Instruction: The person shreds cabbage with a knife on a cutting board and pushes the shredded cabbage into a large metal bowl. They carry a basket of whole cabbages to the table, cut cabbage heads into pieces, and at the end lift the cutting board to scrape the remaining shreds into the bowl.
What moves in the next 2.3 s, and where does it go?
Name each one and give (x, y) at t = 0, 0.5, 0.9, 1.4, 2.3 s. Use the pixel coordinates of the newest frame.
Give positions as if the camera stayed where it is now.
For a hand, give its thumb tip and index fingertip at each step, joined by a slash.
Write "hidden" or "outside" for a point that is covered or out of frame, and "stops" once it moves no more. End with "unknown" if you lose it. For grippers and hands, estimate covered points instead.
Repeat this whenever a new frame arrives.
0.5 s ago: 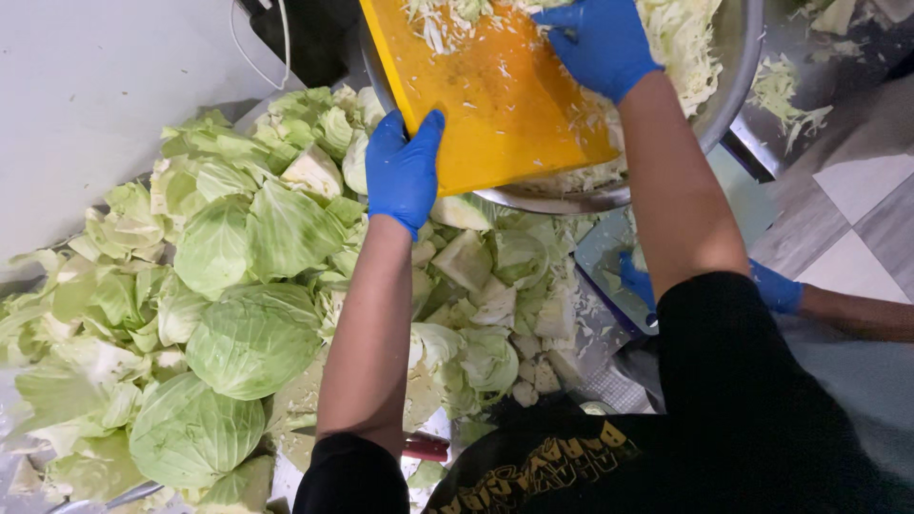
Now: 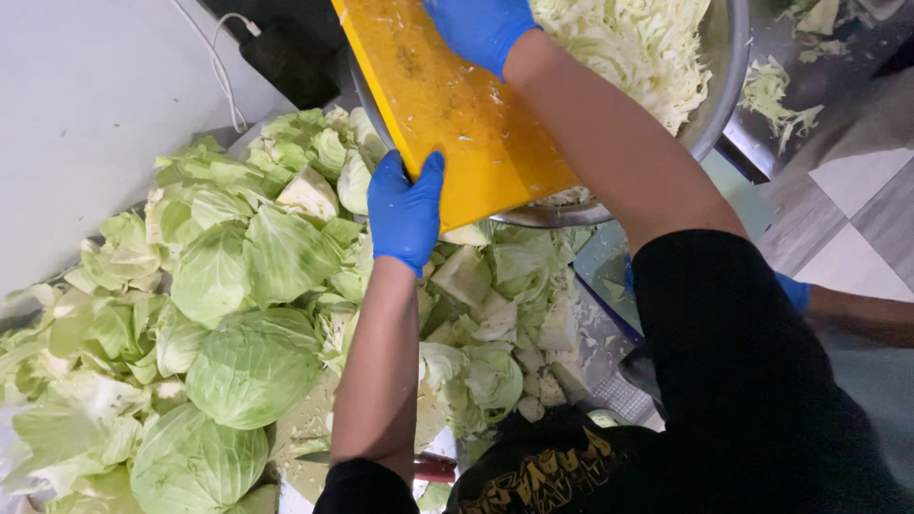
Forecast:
yellow cutting board: (451, 71) (458, 88) (440, 97) (419, 132) (457, 213)
bunch of shredded cabbage: (505, 62) (554, 89) (557, 24) hidden hidden
left hand: (436, 154)/(430, 149) (432, 195)/(424, 154) (441, 205)/(419, 158) (431, 249)/(401, 199) (432, 374)/(407, 313)

